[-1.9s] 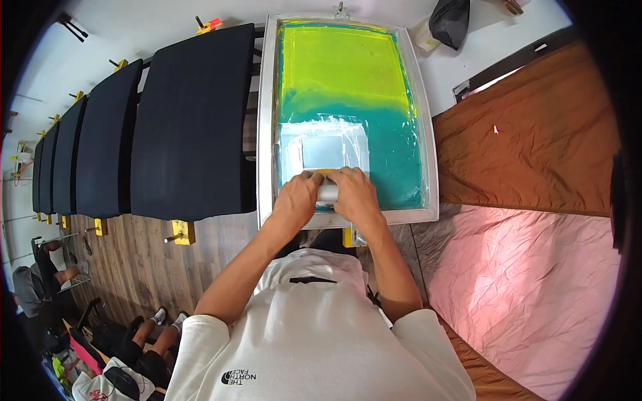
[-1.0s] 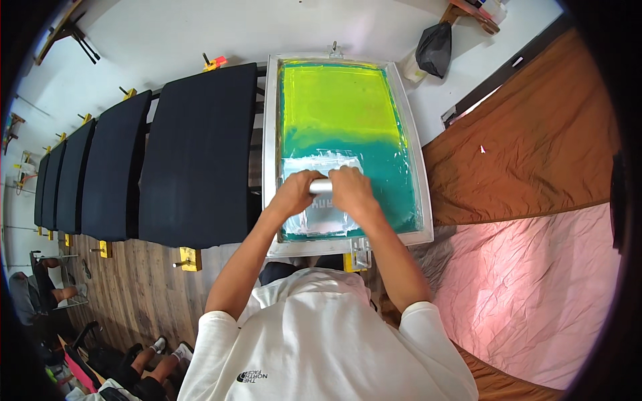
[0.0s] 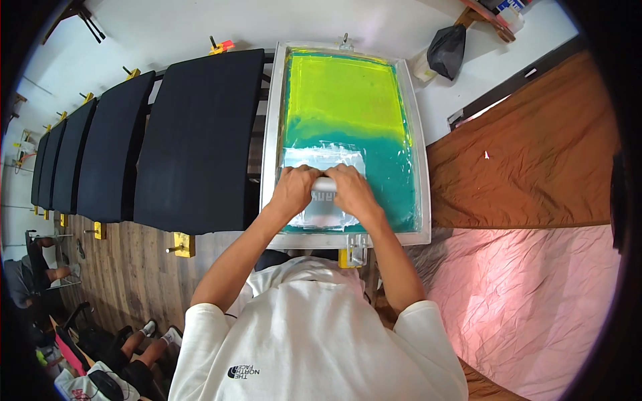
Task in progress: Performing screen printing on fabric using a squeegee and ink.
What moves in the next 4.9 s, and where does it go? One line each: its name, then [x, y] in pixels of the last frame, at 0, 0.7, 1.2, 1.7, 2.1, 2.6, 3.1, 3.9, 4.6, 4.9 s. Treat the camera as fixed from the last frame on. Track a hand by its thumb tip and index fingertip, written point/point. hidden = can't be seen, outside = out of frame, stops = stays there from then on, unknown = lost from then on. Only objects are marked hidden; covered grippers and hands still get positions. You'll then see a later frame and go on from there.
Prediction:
metal-handled squeegee: [323, 183] [325, 183] [330, 194] [337, 219] [330, 217] [331, 191] [327, 176] [318, 180] [323, 194] [320, 191]
left hand: [305, 184]/[321, 175] [304, 185]/[319, 176] [312, 196]/[325, 187] [316, 223]/[325, 216] [312, 221]/[322, 210] [312, 192]/[322, 186] [311, 179]/[318, 175] [305, 180]/[316, 171] [304, 200]/[319, 187] [303, 197]/[317, 183]
right hand: [342, 191]/[327, 175] [340, 186]/[330, 177] [345, 198]/[334, 189] [349, 225]/[337, 209] [343, 221]/[331, 205] [344, 198]/[330, 183] [343, 184]/[331, 172] [336, 184]/[325, 172] [340, 203]/[329, 188] [337, 199]/[326, 185]

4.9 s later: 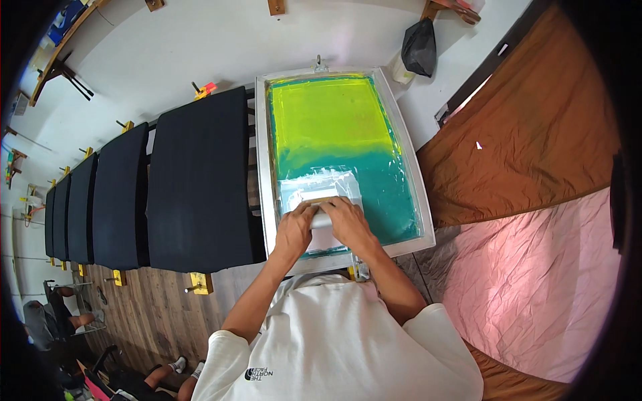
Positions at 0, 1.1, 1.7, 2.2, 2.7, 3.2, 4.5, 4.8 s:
metal-handled squeegee: [320, 214] [321, 218] [327, 226] [329, 231] [332, 237] [332, 243] [321, 186] [324, 200]
left hand: [305, 223]/[315, 207] [305, 227]/[317, 209] [308, 235]/[322, 218] [310, 239]/[324, 220] [314, 244]/[326, 228] [318, 251]/[326, 233] [307, 193]/[312, 185] [308, 205]/[318, 193]
right hand: [337, 219]/[325, 207] [338, 224]/[325, 211] [344, 231]/[330, 219] [346, 237]/[332, 222] [348, 241]/[333, 228] [350, 251]/[334, 233] [337, 191]/[323, 181] [340, 203]/[326, 192]

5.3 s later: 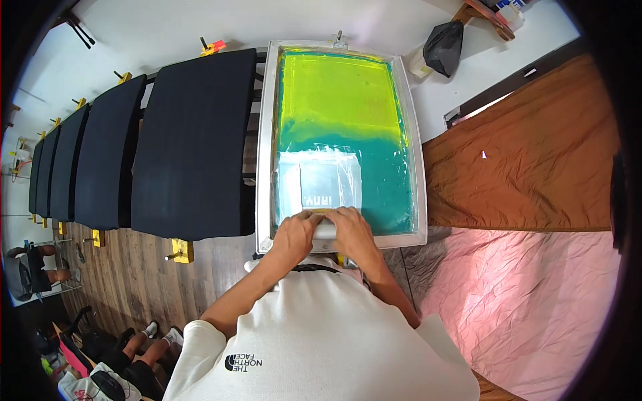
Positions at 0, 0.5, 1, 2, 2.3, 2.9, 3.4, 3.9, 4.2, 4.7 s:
metal-handled squeegee: [323, 225] [324, 201] [319, 223] [320, 213] [327, 183] [322, 206] [317, 200] [318, 177] [320, 221] [317, 192]
left hand: [305, 230]/[319, 217] [306, 208]/[313, 200] [298, 232]/[313, 213] [307, 233]/[305, 216] [310, 191]/[314, 182] [302, 203]/[318, 199] [298, 206]/[314, 192] [302, 181]/[314, 172] [304, 224]/[314, 214] [299, 197]/[313, 186]
right hand: [341, 234]/[328, 217] [340, 208]/[331, 200] [334, 233]/[326, 217] [329, 208]/[317, 208] [346, 187]/[329, 180] [336, 217]/[330, 202] [332, 199]/[324, 192] [338, 185]/[328, 177] [334, 225]/[325, 212] [334, 199]/[324, 188]

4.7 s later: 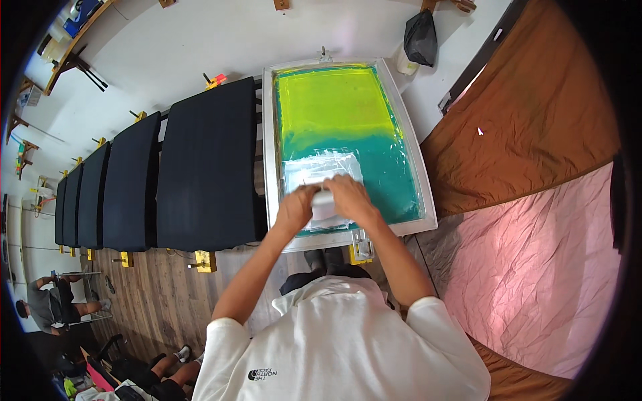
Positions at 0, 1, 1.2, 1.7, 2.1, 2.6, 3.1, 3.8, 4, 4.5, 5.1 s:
metal-handled squeegee: [322, 194] [325, 219] [320, 193] [322, 177] [336, 214] [332, 200] [326, 200] [319, 166] [317, 167] [326, 190] [332, 213]
left hand: [306, 201]/[317, 189] [311, 223]/[319, 214] [306, 199]/[316, 185] [308, 184]/[313, 175] [316, 224]/[325, 214] [314, 209]/[322, 195] [308, 208]/[320, 193] [302, 175]/[310, 170] [303, 177]/[308, 171] [310, 196]/[316, 186] [315, 220]/[321, 211]
right hand: [338, 199]/[328, 190] [342, 216]/[332, 209] [337, 196]/[326, 186] [338, 181]/[327, 173] [350, 217]/[338, 209] [345, 202]/[333, 191] [342, 205]/[328, 191] [335, 173]/[325, 168] [334, 175]/[329, 169] [342, 196]/[330, 185] [349, 221]/[336, 208]

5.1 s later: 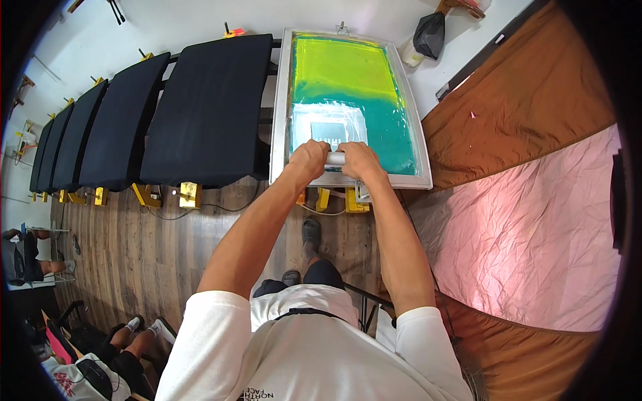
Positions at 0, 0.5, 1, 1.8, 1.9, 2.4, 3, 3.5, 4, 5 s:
metal-handled squeegee: [335, 158] [330, 124] [336, 156] [332, 123] [334, 125] [334, 140] [335, 170] stops
left hand: [317, 163]/[323, 156] [316, 129]/[325, 125] [314, 163]/[326, 155] [314, 126]/[322, 121] [315, 129]/[323, 123] [317, 142]/[324, 136] [331, 182]/[331, 162] [324, 201]/[324, 166] [266, 152]/[256, 151] [270, 155]/[266, 168]
right hand: [351, 167]/[339, 155] [346, 134]/[339, 128] [350, 166]/[341, 157] [349, 132]/[336, 121] [348, 134]/[337, 123] [350, 150]/[339, 138] [350, 180]/[340, 161] [349, 200]/[344, 167] [425, 175]/[427, 173] [366, 199]/[357, 209]

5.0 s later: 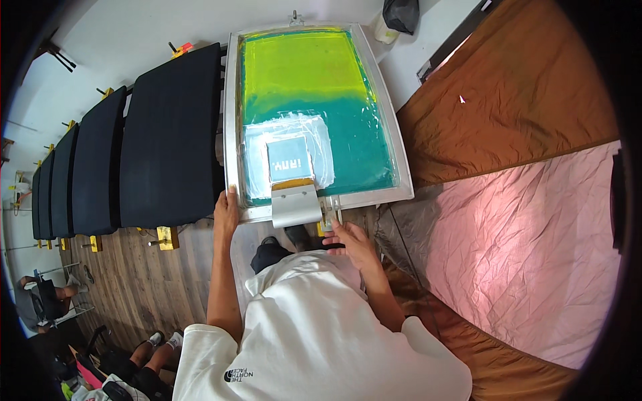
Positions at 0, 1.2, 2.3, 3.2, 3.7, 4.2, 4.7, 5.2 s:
metal-handled squeegee: [296, 203] [296, 203] [296, 203] [296, 203] [296, 203] [296, 203] [299, 191] [289, 145]
left hand: [231, 186]/[234, 194] [228, 187]/[234, 194] [228, 187]/[231, 195] [228, 186]/[231, 193] [229, 185]/[233, 193] [260, 213]/[243, 183] [281, 202]/[285, 191] [271, 157]/[282, 145]
right hand: [336, 220]/[330, 228] [336, 220]/[337, 234] [334, 220]/[340, 234] [335, 220]/[337, 232] [336, 218]/[337, 230] [321, 230]/[328, 209] [311, 191]/[302, 182] [307, 152]/[300, 145]

